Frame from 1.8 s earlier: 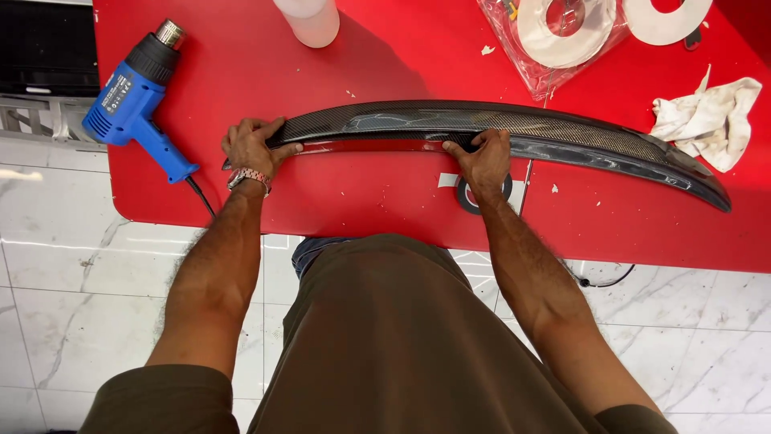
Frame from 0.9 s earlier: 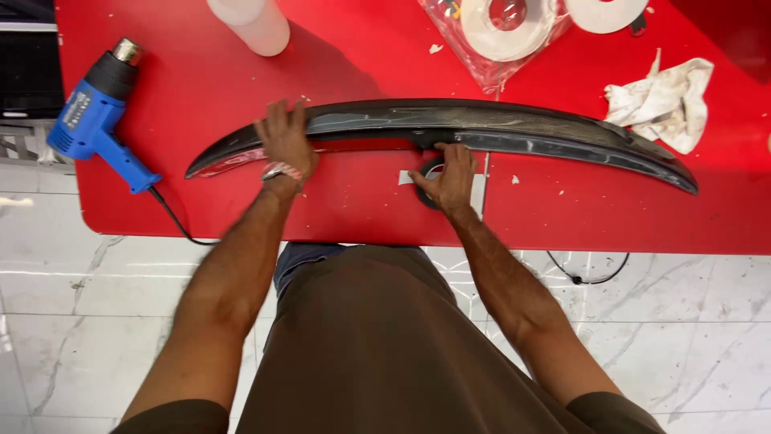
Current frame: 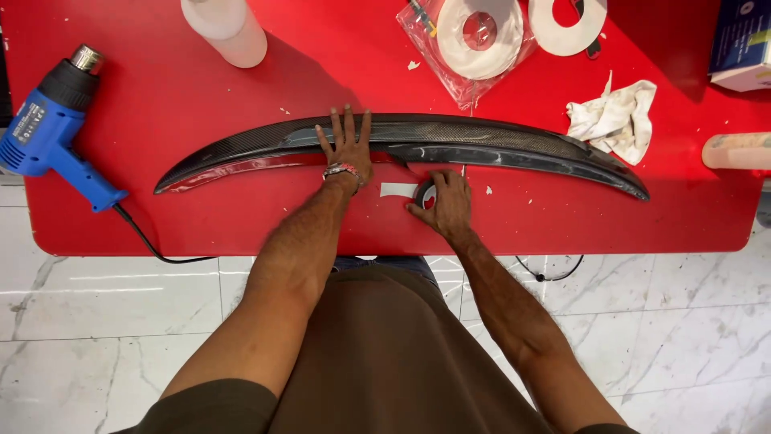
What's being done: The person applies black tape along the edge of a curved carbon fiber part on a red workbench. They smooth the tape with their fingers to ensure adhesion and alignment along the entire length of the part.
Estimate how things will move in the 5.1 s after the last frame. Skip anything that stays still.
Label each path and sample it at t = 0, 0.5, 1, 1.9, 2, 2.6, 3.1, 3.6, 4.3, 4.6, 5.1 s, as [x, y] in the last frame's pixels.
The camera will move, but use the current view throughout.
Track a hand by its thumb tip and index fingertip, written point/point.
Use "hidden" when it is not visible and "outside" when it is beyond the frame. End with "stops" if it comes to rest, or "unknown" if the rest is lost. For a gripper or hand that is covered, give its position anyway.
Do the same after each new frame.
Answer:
curved carbon fiber spoiler: [406, 136] [420, 136] [424, 135] stops
black tape roll with red liner: [437, 198] [471, 195] stops
left hand: [360, 163]/[366, 111] [366, 162]/[368, 110] [366, 163]/[367, 110] [367, 164]/[369, 111] [368, 163]/[369, 111] [367, 163]/[369, 110] [368, 163]/[368, 110] [377, 168]/[370, 110] [376, 161]/[387, 115] [429, 160]/[391, 110] [396, 162]/[382, 111]
right hand: [411, 207]/[430, 174] [437, 194]/[431, 183] [436, 159]/[446, 163] [438, 154]/[448, 155] [436, 153]/[447, 156] [435, 154]/[446, 157] [434, 155]/[446, 158] stops

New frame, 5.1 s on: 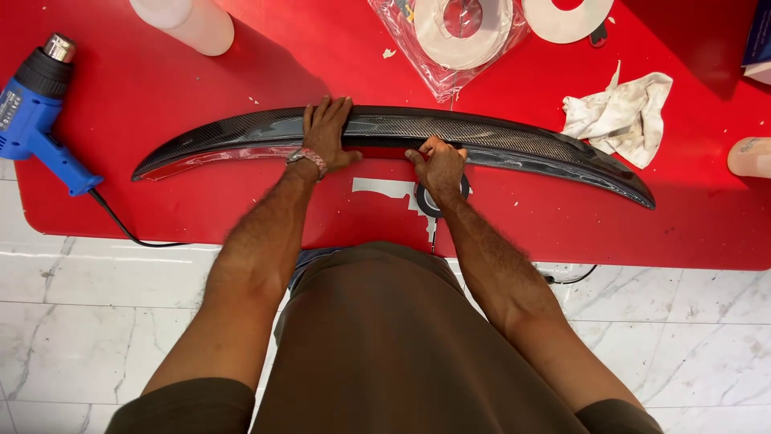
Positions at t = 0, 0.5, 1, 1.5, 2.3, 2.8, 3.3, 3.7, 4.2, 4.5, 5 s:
left hand: [366, 155]/[352, 100] [373, 156]/[359, 99] [295, 155]/[266, 105] [308, 154]/[277, 106] [338, 155]/[330, 104] [336, 154]/[330, 104] [375, 155]/[341, 99] [394, 150]/[383, 103] [308, 147]/[283, 104] [316, 146]/[285, 89] [408, 149]/[390, 95]
right hand: [407, 155]/[421, 154] [407, 152]/[421, 153] [408, 152]/[423, 154] [409, 153]/[424, 154] [410, 153]/[424, 154] [409, 153]/[423, 154] [410, 153]/[424, 153] [412, 154]/[426, 155] [412, 154]/[426, 155] [412, 169]/[427, 156] [418, 193]/[433, 149]

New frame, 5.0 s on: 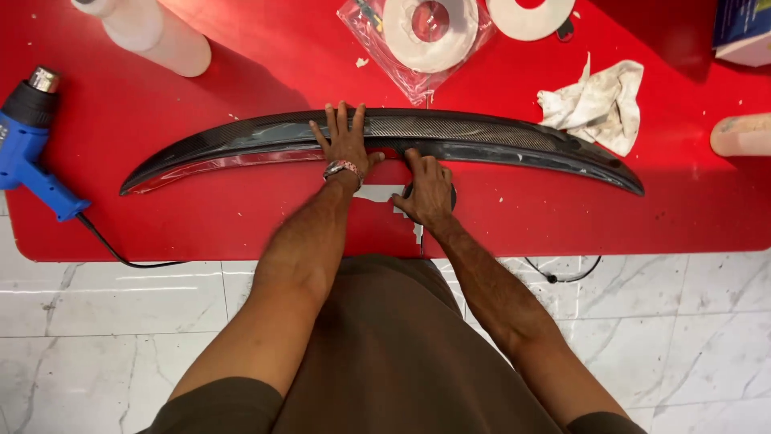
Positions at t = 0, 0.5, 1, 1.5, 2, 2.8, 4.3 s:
black tape roll with red liner: [430, 197] [469, 204] [477, 197] stops
left hand: [385, 154]/[361, 103] [382, 158]/[361, 105] [383, 158]/[363, 107] [383, 157]/[362, 106] [384, 157]/[362, 105] [386, 157]/[362, 106] [380, 154]/[384, 104]
right hand: [397, 196]/[407, 152] [437, 188]/[483, 168] [420, 165]/[428, 158] [423, 151]/[438, 158] [421, 151]/[438, 158] [421, 151]/[444, 155] [436, 174]/[439, 149]

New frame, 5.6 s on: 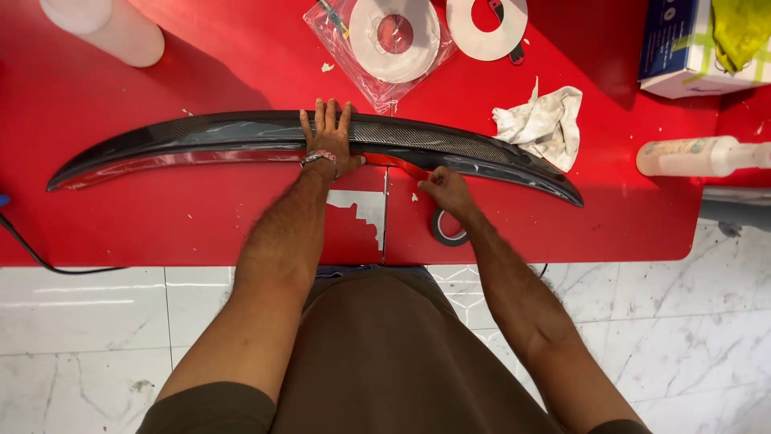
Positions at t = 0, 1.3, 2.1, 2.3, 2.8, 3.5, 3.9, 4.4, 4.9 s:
curved carbon fiber spoiler: [333, 134] [359, 134] stops
black tape roll with red liner: [454, 224] [454, 224] [454, 224] [454, 224] [454, 224] [454, 224] [454, 224] [491, 208] [495, 214]
left hand: [364, 161]/[348, 103] [365, 164]/[350, 102] [365, 164]/[350, 102] [365, 164]/[350, 102] [365, 164]/[350, 103] [396, 169]/[379, 111] [384, 169]/[370, 110] stops
right hand: [419, 182]/[428, 182] [423, 158]/[435, 167] [424, 159]/[436, 167] [425, 159]/[436, 166] [424, 159]/[436, 166] [429, 163]/[438, 167] [434, 192]/[434, 165] [452, 210]/[467, 188] [440, 187]/[454, 176]

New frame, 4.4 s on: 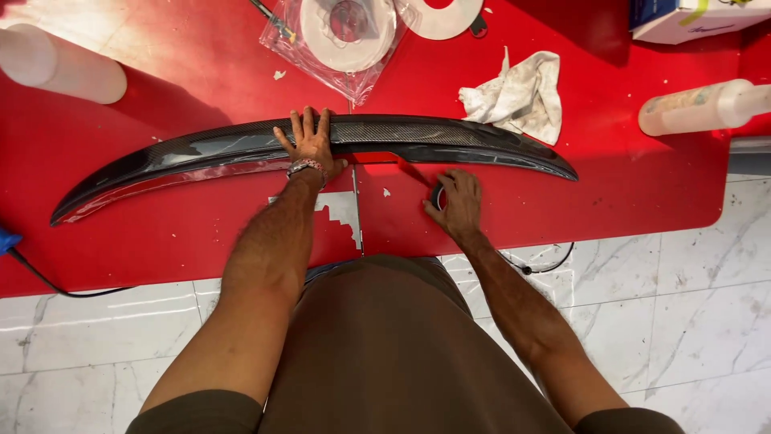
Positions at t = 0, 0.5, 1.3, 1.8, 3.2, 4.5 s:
black tape roll with red liner: [453, 197] [471, 208] stops
left hand: [345, 165]/[327, 108] [347, 168]/[330, 109] [347, 168]/[329, 110] [350, 167]/[329, 110] [395, 161]/[359, 101] [378, 172]/[358, 119]
right hand: [425, 202]/[438, 177] [407, 180]/[423, 166] [418, 154]/[429, 156] [421, 151]/[431, 153] [421, 153]/[434, 157] [440, 189]/[461, 174]

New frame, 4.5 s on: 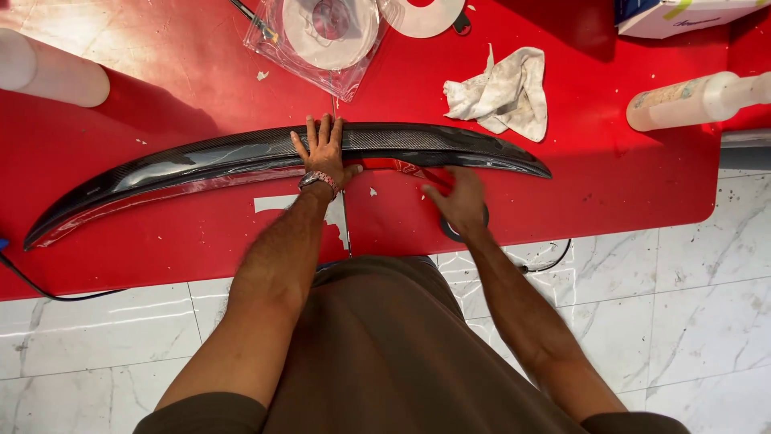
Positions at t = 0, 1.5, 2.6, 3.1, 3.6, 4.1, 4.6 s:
left hand: [362, 171]/[340, 118] [362, 169]/[343, 116] [392, 167]/[351, 112] [387, 171]/[376, 120] [392, 159]/[375, 116] [360, 162]/[364, 126] [389, 168]/[360, 120]
right hand: [423, 187]/[446, 171] [417, 157]/[431, 162] [418, 160]/[431, 163] stops

